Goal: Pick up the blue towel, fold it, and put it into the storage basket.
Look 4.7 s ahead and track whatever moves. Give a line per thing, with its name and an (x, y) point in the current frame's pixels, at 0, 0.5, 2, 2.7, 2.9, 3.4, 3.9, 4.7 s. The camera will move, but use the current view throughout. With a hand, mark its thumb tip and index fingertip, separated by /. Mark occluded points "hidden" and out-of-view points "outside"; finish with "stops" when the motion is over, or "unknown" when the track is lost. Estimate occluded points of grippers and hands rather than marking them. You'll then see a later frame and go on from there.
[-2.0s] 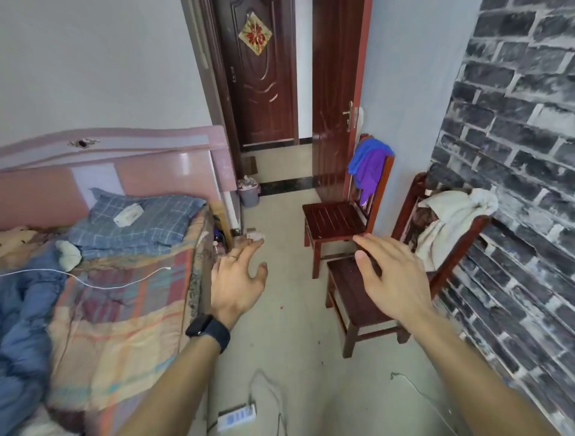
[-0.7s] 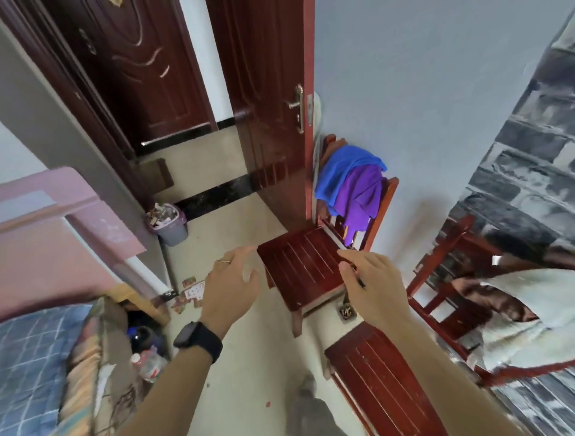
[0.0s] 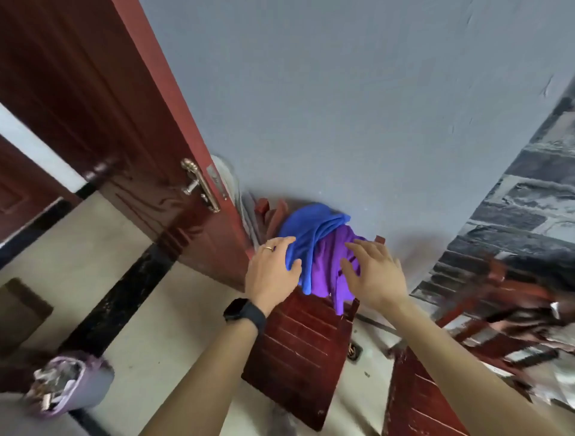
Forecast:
blue towel: (308, 229) (311, 245) (270, 325) (258, 322) (258, 340) (278, 347) (283, 329) (262, 318)
left hand: (296, 261)/(292, 239) (317, 215)/(317, 212) (267, 275)/(271, 249) (234, 294)/(260, 276) (235, 324)/(250, 321) (284, 283)/(286, 297) (264, 281)/(281, 282) (193, 263)/(201, 265)
right hand: (345, 262)/(348, 246) (342, 252)/(351, 238) (289, 251)/(277, 246) (316, 289)/(307, 283) (309, 289)/(299, 282) (344, 352)/(342, 376) (325, 343)/(321, 348) (353, 329)/(355, 335)

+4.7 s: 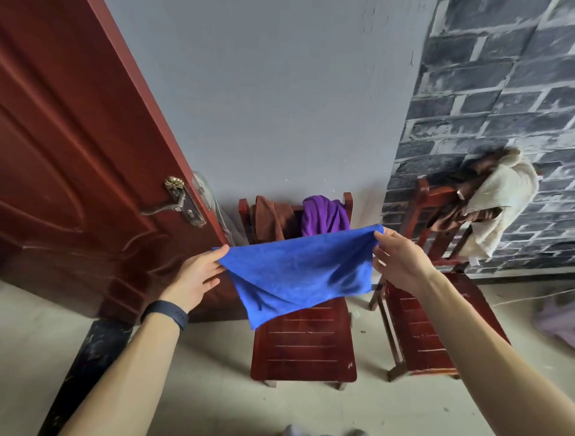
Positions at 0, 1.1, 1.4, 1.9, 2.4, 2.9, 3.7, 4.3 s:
blue towel: (301, 271) (284, 286) (283, 275) (280, 288) (287, 355) (299, 326) (303, 328) (304, 326)
left hand: (229, 249)/(233, 252) (219, 250)/(218, 249) (222, 258)/(210, 258) (213, 269)/(210, 259) (223, 345)/(221, 349) (250, 299)/(251, 306) (260, 355)/(254, 355) (260, 363)/(258, 365)
right hand: (373, 236)/(378, 235) (358, 254)/(357, 261) (368, 238)/(366, 242) (358, 274)/(351, 266) (372, 362)/(367, 355) (351, 306)/(347, 305) (335, 371)/(343, 373) (352, 372)/(352, 374)

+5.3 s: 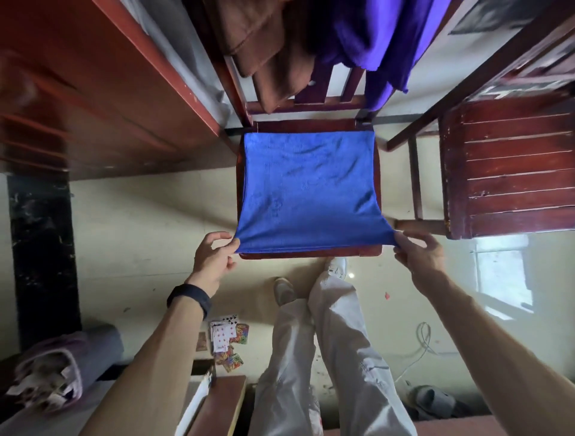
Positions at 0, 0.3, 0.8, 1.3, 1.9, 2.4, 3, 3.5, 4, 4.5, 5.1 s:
blue towel: (311, 191) (308, 238) (320, 305) (294, 300) (289, 314) (311, 288) (324, 145) (309, 221) (307, 205) (308, 199) (309, 196)
left hand: (239, 241)/(232, 238) (199, 230)/(196, 223) (154, 288)/(171, 274) (131, 282)/(126, 280) (75, 262)/(98, 251) (161, 258)/(160, 246) (184, 168)/(184, 163) (236, 272)/(238, 268) (240, 192)/(243, 195) (244, 174)/(242, 176) (245, 163)/(241, 169)
right hand: (395, 234)/(402, 236) (454, 218)/(461, 220) (458, 285)/(467, 294) (519, 282)/(521, 261) (516, 308)/(523, 305) (483, 273)/(484, 260) (486, 154)/(488, 143) (394, 274)/(393, 270) (383, 199)/(383, 201) (376, 167)/(376, 172) (376, 164)/(375, 169)

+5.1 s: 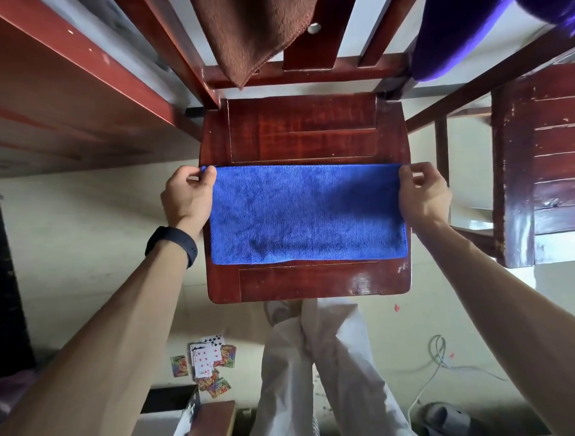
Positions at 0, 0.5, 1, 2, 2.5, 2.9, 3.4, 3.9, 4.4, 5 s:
blue towel: (308, 213) (305, 212) (320, 211) (326, 212) (324, 306) (325, 287) (323, 263) (320, 252) (321, 251) (316, 249)
left hand: (210, 166)/(206, 174) (281, 217)/(262, 184) (283, 206)/(283, 161) (324, 290)/(325, 296) (282, 387)/(274, 375) (281, 362)/(291, 337) (274, 246)/(269, 275) (271, 214)/(265, 225) (266, 223)/(253, 226) (290, 242)/(276, 206)
right hand: (408, 165)/(404, 171) (317, 213)/(329, 183) (330, 258)/(363, 218) (389, 270)/(394, 274) (376, 381)/(384, 368) (385, 346)/(376, 327) (378, 236)/(379, 259) (368, 208)/(369, 224) (373, 212)/(384, 219) (343, 238)/(365, 210)

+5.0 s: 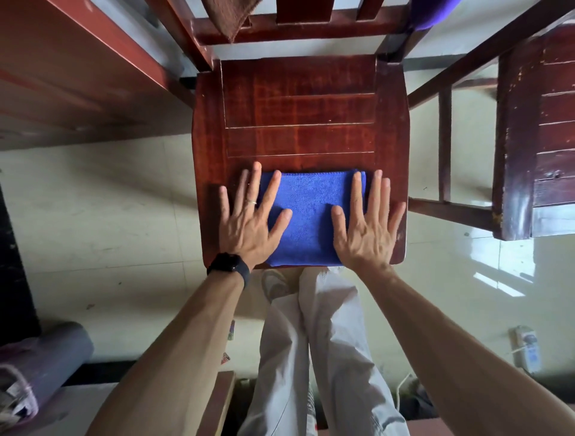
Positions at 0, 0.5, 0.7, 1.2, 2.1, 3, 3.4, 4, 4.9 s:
blue towel: (311, 218) (314, 219) (314, 219) (379, 241) hidden hidden hidden outside outside
left hand: (285, 211)/(271, 174) (276, 214)/(261, 206) (276, 218)/(273, 214) (303, 233)/(304, 193) unknown
right hand: (338, 208)/(361, 179) (344, 211)/(358, 206) (344, 212)/(351, 206) (463, 225)/(462, 189) unknown

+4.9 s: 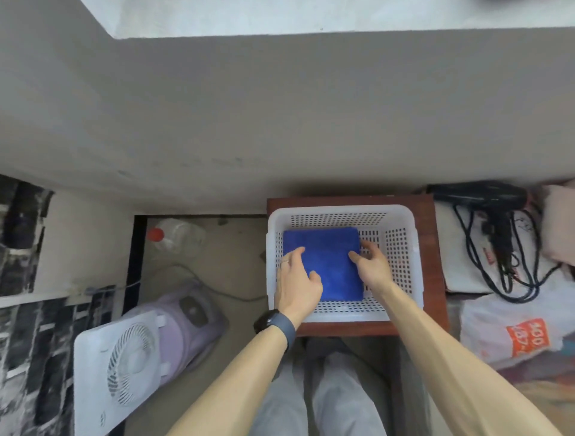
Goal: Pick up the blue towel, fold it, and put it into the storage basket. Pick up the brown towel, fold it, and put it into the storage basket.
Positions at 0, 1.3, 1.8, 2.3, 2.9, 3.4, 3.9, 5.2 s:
left hand: (312, 270)/(301, 244) (257, 298)/(250, 264) outside unknown
right hand: (350, 250)/(356, 241) (341, 296)/(339, 272) outside unknown

